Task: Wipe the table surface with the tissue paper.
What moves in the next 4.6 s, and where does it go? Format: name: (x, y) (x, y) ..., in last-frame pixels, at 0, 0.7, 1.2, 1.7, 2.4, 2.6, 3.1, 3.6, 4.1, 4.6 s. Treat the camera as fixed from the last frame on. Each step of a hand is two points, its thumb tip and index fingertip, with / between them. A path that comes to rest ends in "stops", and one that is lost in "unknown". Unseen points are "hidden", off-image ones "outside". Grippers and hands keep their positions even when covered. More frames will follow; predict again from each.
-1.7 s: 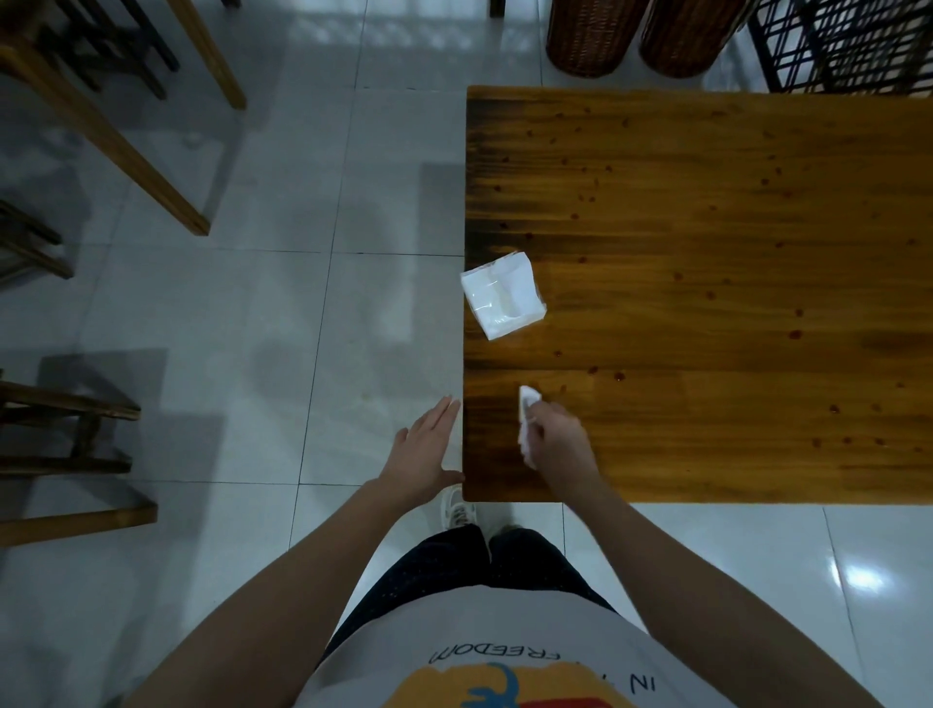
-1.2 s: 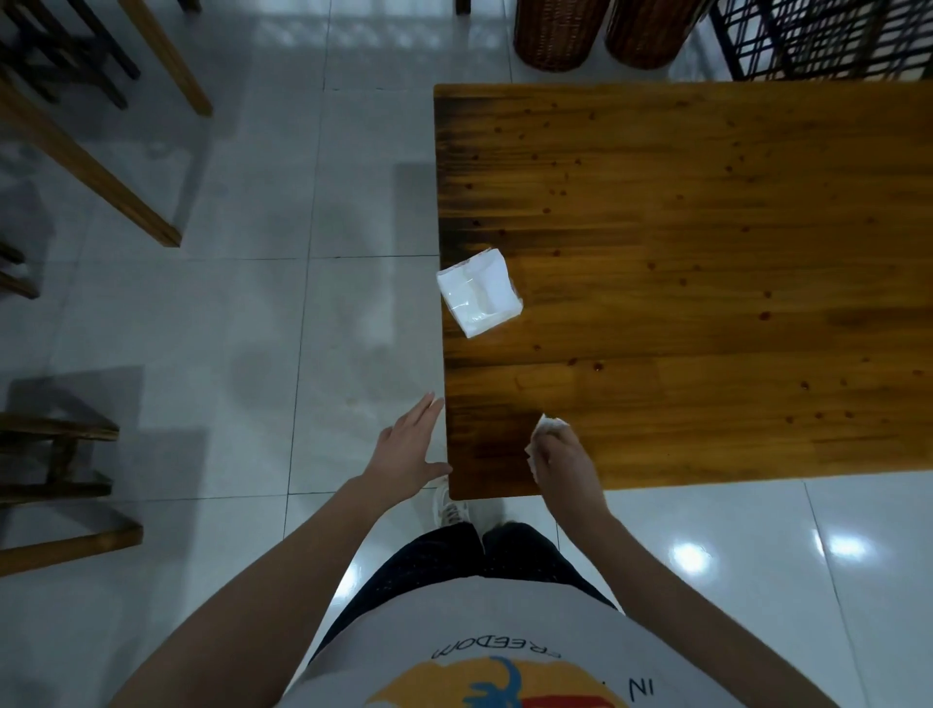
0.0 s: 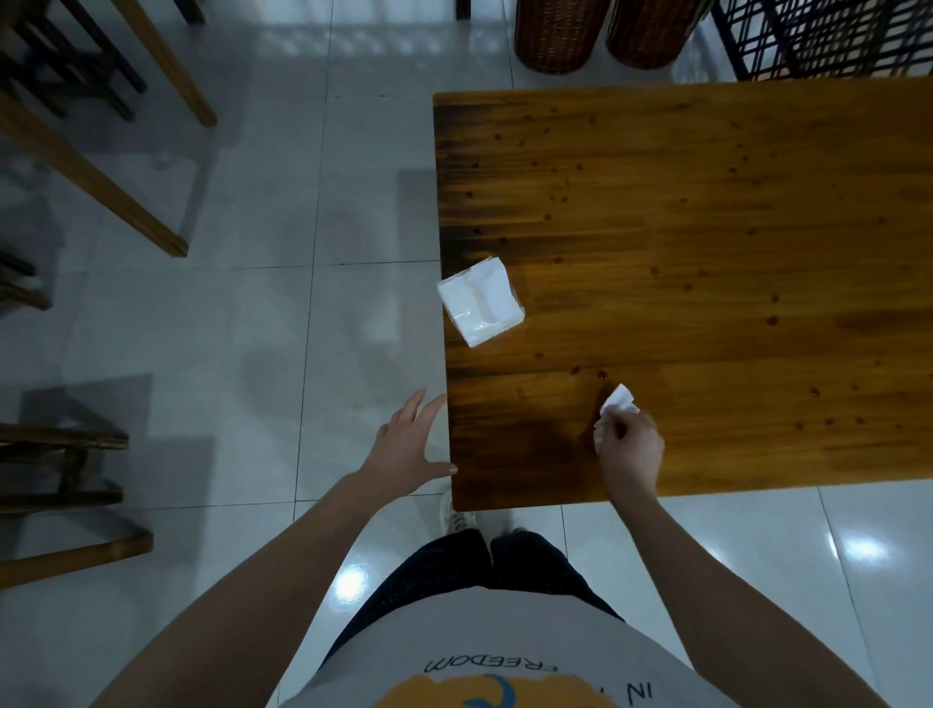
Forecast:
crumpled white tissue: (614, 407) (630, 361) (511, 358) (571, 344) (611, 346) (534, 349) (612, 277) (558, 285) (586, 234) (533, 227)
left hand: (461, 465)/(440, 390) (466, 445)/(449, 375) (470, 439)/(453, 374) (472, 436)/(455, 374) (470, 402)/(456, 348) (455, 369)/(443, 325) (431, 314)/(424, 280) (423, 280)/(425, 245) (450, 272)/(446, 228) (452, 277)/(444, 228)
right hand: (611, 420)/(607, 411) (634, 377)/(625, 371) (519, 381)/(507, 362) (576, 364)/(567, 351) (613, 365)/(601, 353) (547, 365)/(534, 358) (612, 295)/(600, 290) (560, 303)/(555, 293) (589, 248)/(581, 244) (543, 236)/(533, 237)

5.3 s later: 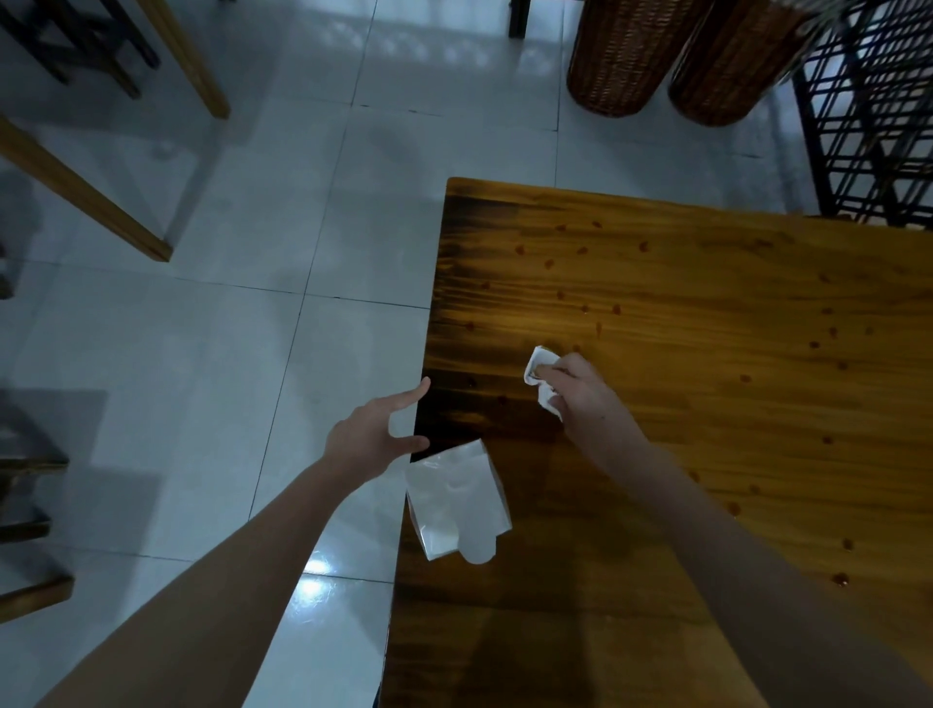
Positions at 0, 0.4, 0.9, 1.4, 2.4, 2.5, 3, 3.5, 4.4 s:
crumpled white tissue: (542, 374) (541, 384) (482, 403) (536, 391) (543, 348) (559, 337) (578, 306) (575, 281) (496, 286)
left hand: (426, 436)/(424, 371) (426, 439)/(426, 374) (427, 435)/(425, 371) (428, 436)/(425, 373) (427, 431)/(422, 366) (429, 425)/(425, 359) (437, 405)/(438, 340) (438, 403)/(435, 336) (437, 402)/(432, 336)
right hand: (560, 402)/(535, 370) (570, 400)/(530, 378) (495, 410)/(474, 395) (548, 386)/(534, 382) (552, 363)/(537, 347) (572, 350)/(552, 338) (584, 314)/(573, 304) (591, 286)/(585, 291) (501, 287)/(492, 300)

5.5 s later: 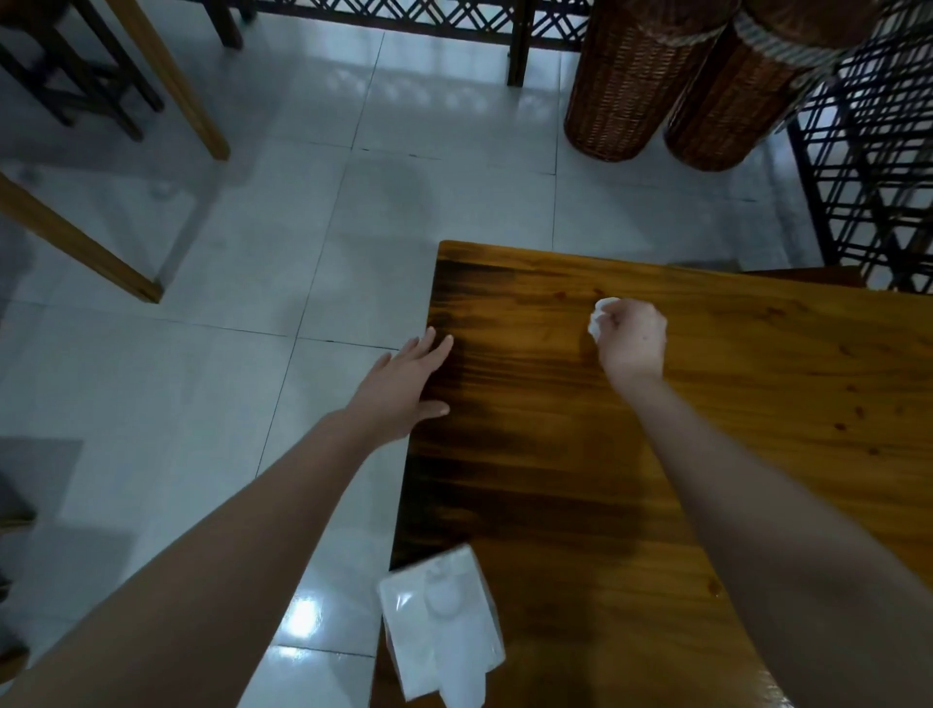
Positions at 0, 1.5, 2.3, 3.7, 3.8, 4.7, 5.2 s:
crumpled white tissue: (599, 317) (641, 310) (647, 361) outside outside (730, 586) (802, 614)
left hand: (446, 402)/(449, 329) (437, 403)/(453, 332) (443, 401)/(465, 338) outside/(580, 645) outside/(593, 642) (629, 616)/(635, 535) (650, 595)/(652, 519)
right hand: (612, 323)/(608, 333) (659, 322)/(634, 322) (662, 367)/(644, 370) outside outside (740, 592)/(722, 589) (808, 624)/(799, 623)

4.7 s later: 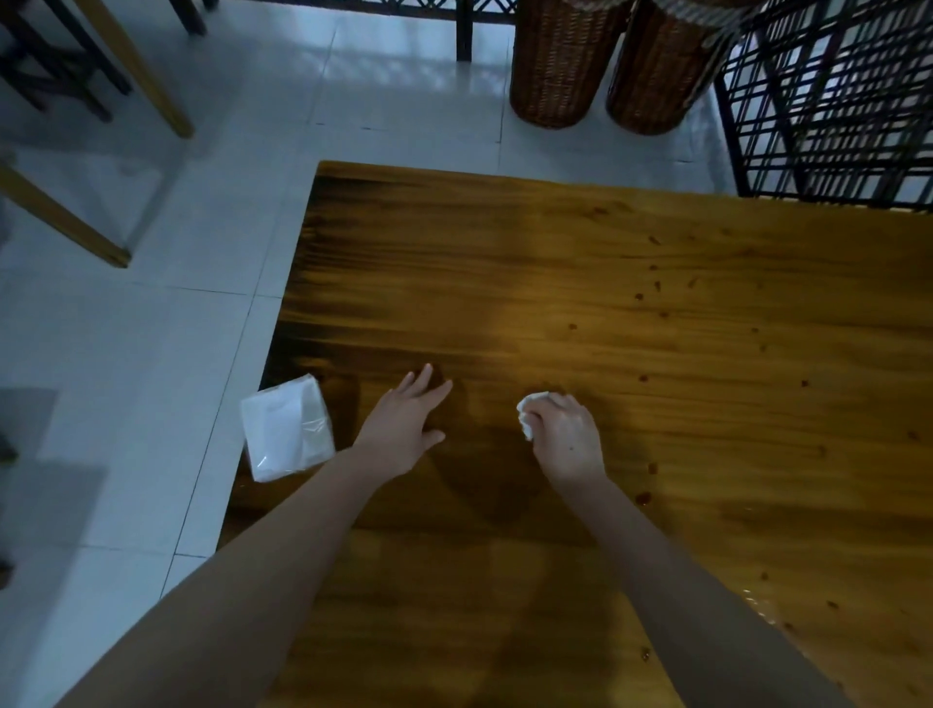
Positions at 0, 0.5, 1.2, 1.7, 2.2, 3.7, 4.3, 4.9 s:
crumpled white tissue: (529, 412) (582, 429) (592, 368) (570, 315) (569, 371) outside outside outside
left hand: (440, 429)/(451, 372) (462, 417)/(471, 364) (476, 364)/(485, 323) (483, 365)/(492, 321) (481, 359)/(492, 322) outside/(535, 634) outside outside
right hand: (535, 415)/(524, 415) (588, 437)/(578, 434) (601, 369)/(587, 386) (582, 317)/(571, 329) (574, 379)/(564, 380) outside outside outside

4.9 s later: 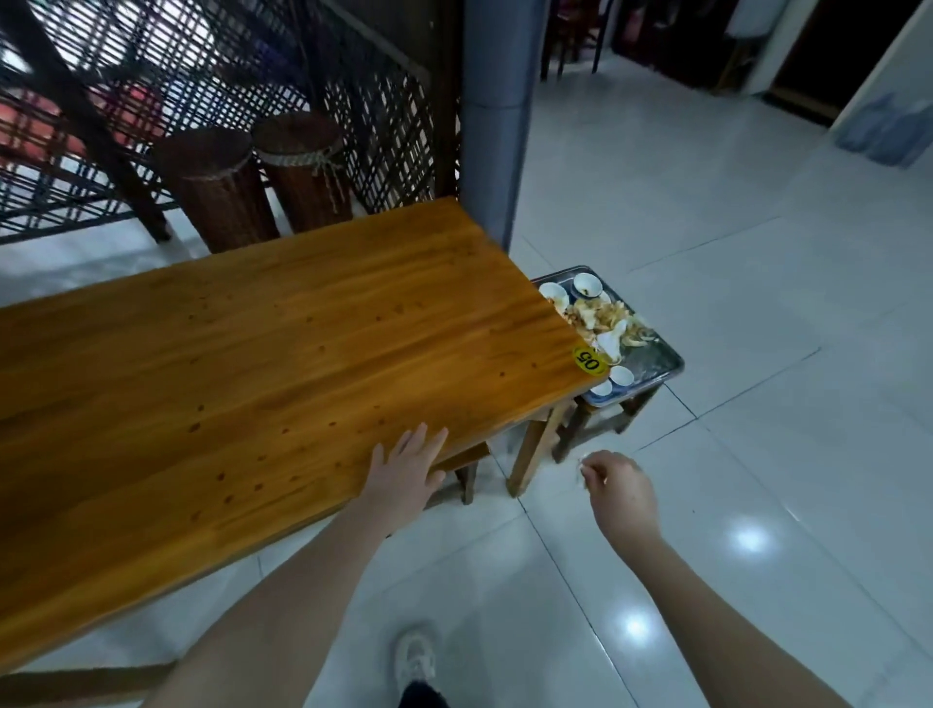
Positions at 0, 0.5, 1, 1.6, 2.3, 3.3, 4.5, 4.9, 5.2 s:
crumpled white tissue: (586, 470) (644, 392) (663, 313) (663, 284) hidden hidden hidden hidden hidden
left hand: (444, 463)/(444, 423) (533, 368)/(535, 336) (572, 297)/(574, 274) (616, 276)/(609, 256) (550, 288)/(532, 267) (231, 589)/(173, 576) outside outside outside
right hand: (594, 470)/(587, 479) (654, 394)/(649, 401) (668, 308)/(661, 310) (667, 281)/(662, 287) (602, 273)/(589, 257) (310, 450)/(278, 438) outside outside outside

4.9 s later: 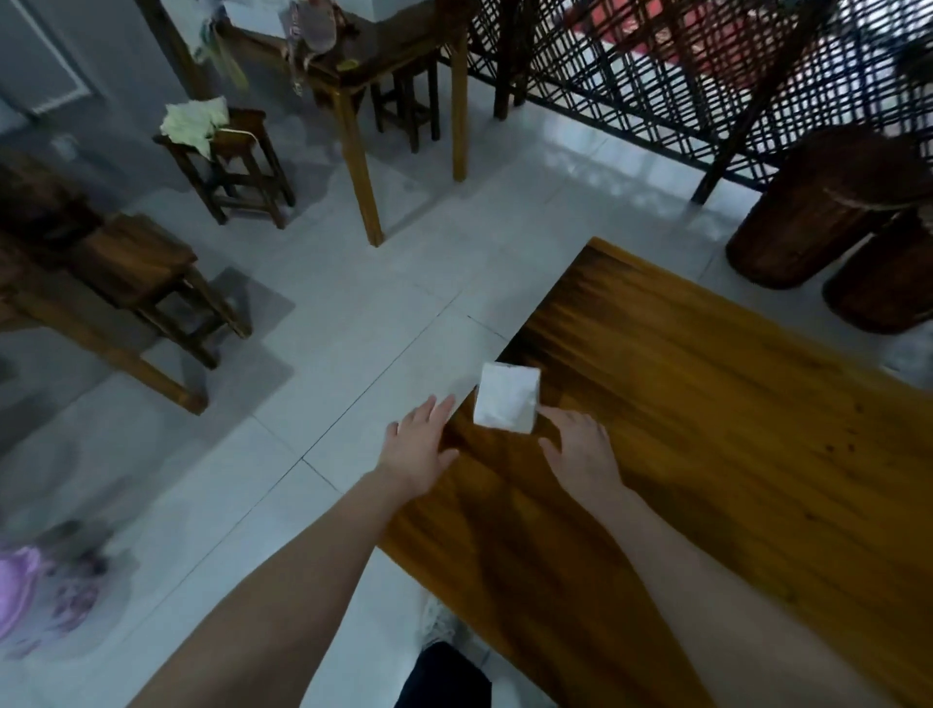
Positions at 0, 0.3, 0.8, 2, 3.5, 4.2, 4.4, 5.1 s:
plastic pack of tissues: (507, 397) (507, 397) (505, 395) (537, 396) stops
white tissue sheet: hidden hidden hidden (554, 364) (766, 630) outside outside outside
left hand: (456, 442)/(449, 389) (457, 419)/(454, 360) (488, 420)/(490, 354) (531, 417)/(520, 364) (603, 510)/(625, 438) (665, 626)/(691, 548) (669, 641)/(699, 565) (674, 649)/(697, 577)
right hand: (543, 435)/(541, 403) (510, 405)/(521, 374) (517, 386)/(521, 365) (557, 382)/(561, 355) (852, 679)/(851, 628) outside outside outside

